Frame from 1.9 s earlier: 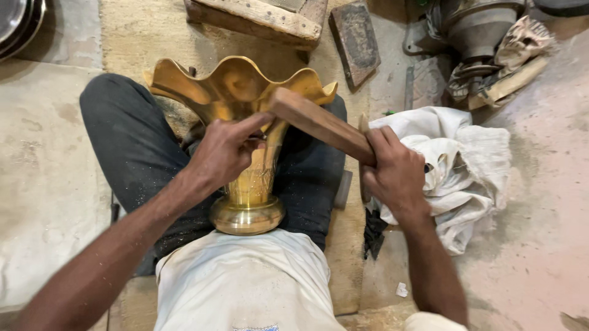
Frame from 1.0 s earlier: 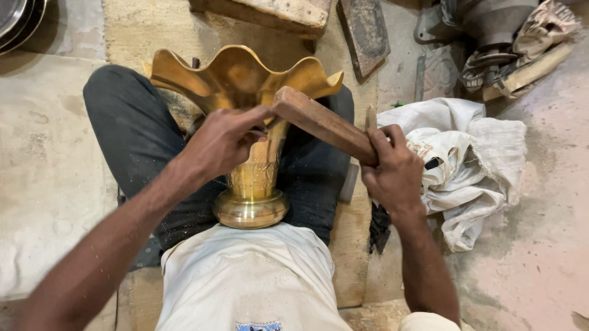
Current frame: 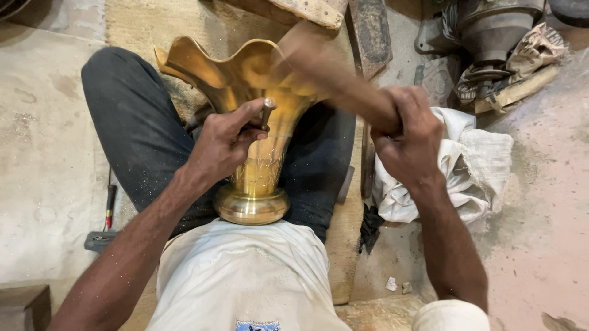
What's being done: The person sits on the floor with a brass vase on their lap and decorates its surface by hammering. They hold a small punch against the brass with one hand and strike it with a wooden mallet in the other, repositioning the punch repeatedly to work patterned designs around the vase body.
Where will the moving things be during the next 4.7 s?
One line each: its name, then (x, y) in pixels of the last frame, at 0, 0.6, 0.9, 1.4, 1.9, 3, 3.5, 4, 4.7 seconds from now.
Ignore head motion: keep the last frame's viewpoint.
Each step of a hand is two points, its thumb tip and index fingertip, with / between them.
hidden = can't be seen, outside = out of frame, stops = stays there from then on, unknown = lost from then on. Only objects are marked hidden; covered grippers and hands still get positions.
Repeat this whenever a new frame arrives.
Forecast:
wooden mallet stick: (352, 89) (347, 112) (345, 85) (348, 139) (372, 141) (344, 183) stops
small metal punch: (266, 115) (254, 129) (264, 116) (288, 130) (110, 108) (73, 123) (128, 73) (152, 119) (145, 50)
left hand: (258, 131)/(268, 102) (260, 134)/(253, 115) (268, 134)/(266, 108) (268, 139)/(296, 118) (140, 111)/(104, 87) (87, 123)/(91, 123) (141, 96)/(149, 95) (171, 127)/(168, 113) (171, 65)/(150, 26)
right hand: (376, 122)/(379, 90) (373, 132)/(367, 97) (373, 122)/(382, 97) (368, 168)/(375, 150) (351, 150)/(358, 150) (363, 87)/(352, 48) (315, 61)/(313, 72) (351, 110)/(367, 89) (344, 157)/(347, 144)

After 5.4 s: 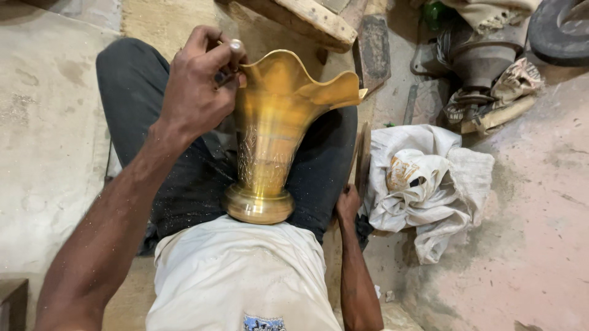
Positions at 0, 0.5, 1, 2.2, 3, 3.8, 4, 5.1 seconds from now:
wooden mallet stick: (349, 191) (399, 113) (312, 85) (283, 73) (284, 37) (269, 80) (264, 32) (257, 79)
small metal punch: (235, 61) (215, 97) (222, 97) (223, 97) (225, 93) (220, 101) (221, 104) (225, 123)
left hand: (251, 64)/(254, 48) (236, 110)/(231, 75) (235, 110)/(234, 71) (232, 105)/(228, 69) (238, 110)/(224, 72) (225, 116)/(210, 77) (229, 120)/(213, 86) (234, 129)/(220, 112)
right hand: (342, 176)/(344, 173) (355, 156)/(386, 139) (346, 126)/(352, 85) (333, 104)/(324, 67) (329, 93)/(325, 58) (319, 86)/(328, 78) (315, 87)/(318, 58) (308, 83)/(304, 68)

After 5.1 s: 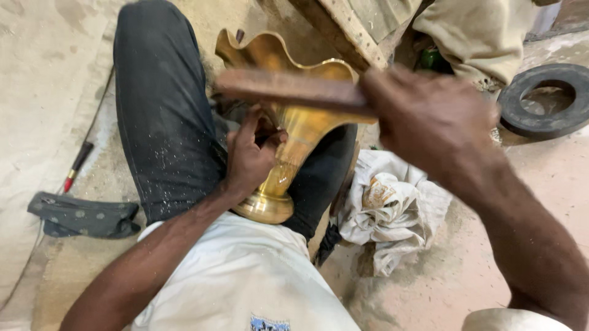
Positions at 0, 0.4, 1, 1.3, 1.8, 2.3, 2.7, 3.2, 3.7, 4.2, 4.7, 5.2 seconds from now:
brass vase with wavy rim: (283, 129) (283, 129) (283, 129) (283, 129) (283, 129) (283, 129) (283, 129) (283, 129) (283, 129) (301, 133) (293, 131) (284, 127)
wooden mallet stick: (336, 96) (339, 108) (339, 115) (334, 104) (322, 118) (303, 135) (353, 148) (350, 153) (421, 135) (434, 141) (412, 128) (407, 138)
small metal punch: (274, 124) (274, 131) (272, 137) (270, 134) (268, 146) (269, 164) (277, 149) (288, 129) (301, 106) (373, 131) (348, 127) (371, 131)
left hand: (279, 132)/(274, 113) (284, 137)/(277, 118) (288, 136)/(278, 124) (290, 139)/(277, 124) (291, 146)/(277, 133) (287, 153)/(280, 143) (287, 158)/(285, 152) (278, 137)/(260, 123) (309, 133)/(309, 101) (367, 149)/(378, 127) (350, 150)/(351, 124) (356, 144)/(382, 122)
right hand: (382, 112)/(382, 98) (381, 114)/(381, 98) (380, 121)/(381, 107) (387, 122)/(386, 107) (381, 127)/(383, 107) (371, 139)/(374, 120) (378, 146)/(379, 116) (380, 156)/(386, 129) (383, 150)/(391, 142) (405, 155)/(434, 129) (389, 147)/(426, 122) (383, 168)/(404, 158)

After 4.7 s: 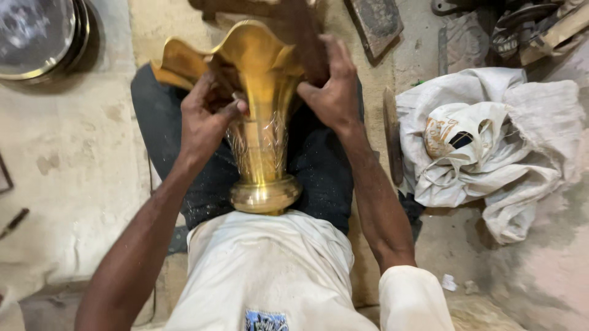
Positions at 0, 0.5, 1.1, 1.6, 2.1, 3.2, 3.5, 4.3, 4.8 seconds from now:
wooden mallet stick: (308, 41) (334, 55) (331, 41) (354, 46) (326, 65) (381, 70) (366, 94) (321, 106) (323, 114)
small metal punch: (226, 85) (272, 74) (276, 68) (282, 70) (283, 76) (285, 90) (284, 92) (271, 101) (271, 108)
left hand: (246, 105)/(235, 80) (270, 95)/(273, 58) (271, 84)/(279, 52) (261, 90)/(281, 65) (262, 92)/(286, 62) (261, 106)/(283, 82) (259, 106)/(283, 83) (260, 109)/(282, 90) (254, 112)/(282, 95)
right hand: (304, 78)/(314, 24) (326, 104)/(346, 79) (358, 73)/(360, 51) (352, 79)/(359, 48) (360, 101)/(359, 71) (340, 99)/(356, 85) (337, 111)/(349, 105) (340, 137)/(341, 120) (337, 140)/(340, 129)

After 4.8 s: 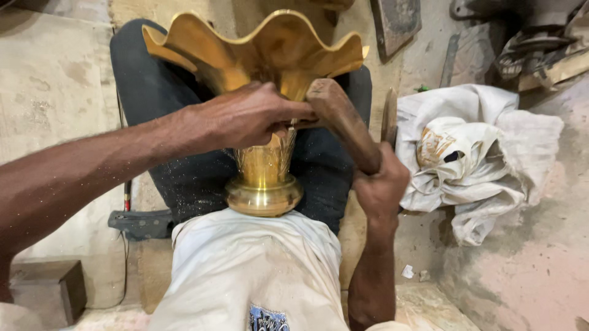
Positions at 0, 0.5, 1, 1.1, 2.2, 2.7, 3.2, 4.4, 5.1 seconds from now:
brass vase with wavy rim: (261, 110) (261, 110) (261, 110) (261, 110) (261, 110) (261, 110) (261, 110) (245, 124) (248, 115)
wooden mallet stick: (350, 131) (363, 151) (386, 156) (366, 159) (386, 179) (388, 202) (404, 95) (287, 43) (287, 53)
small metal punch: (304, 125) (304, 130) (304, 134) (303, 134) (293, 146) (287, 153) (46, 39) (184, 109) (231, 87)
left hand: (283, 126)/(318, 113) (280, 133)/(315, 120) (275, 133)/(317, 123) (272, 134)/(313, 126) (264, 141)/(298, 141) (260, 147)/(298, 153) (83, 64)/(34, 15) (209, 126)/(181, 81) (236, 104)/(226, 63)
right hand: (360, 162)/(367, 152) (356, 171)/(369, 166) (368, 177)/(378, 175) (364, 179)/(373, 177) (360, 177)/(369, 183) (358, 182)/(373, 181) (356, 123)/(378, 107) (272, 117)/(298, 78) (326, 90)/(322, 53)

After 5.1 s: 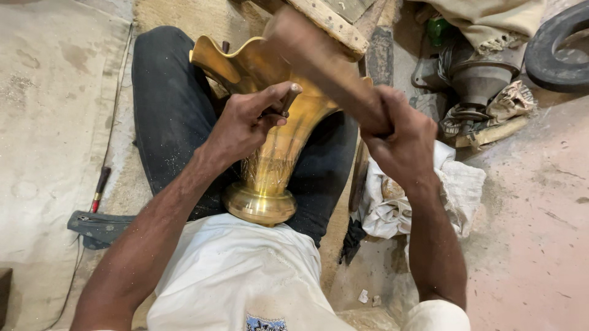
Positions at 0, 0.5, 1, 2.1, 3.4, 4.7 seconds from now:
wooden mallet stick: (342, 85) (344, 56) (335, 61) (334, 51) (335, 95) (338, 100)
small metal punch: (288, 101) (280, 95) (274, 97) (263, 105) (265, 115) (267, 133)
left hand: (283, 116)/(296, 82) (280, 115)/(283, 77) (274, 116)/(273, 85) (269, 120)/(262, 90) (268, 129)/(260, 96) (278, 132)/(265, 118)
right hand: (364, 117)/(373, 90) (366, 101)/(375, 70) (378, 110)/(379, 77) (351, 92)/(356, 66) (376, 96)/(373, 86) (374, 100)/(377, 92)

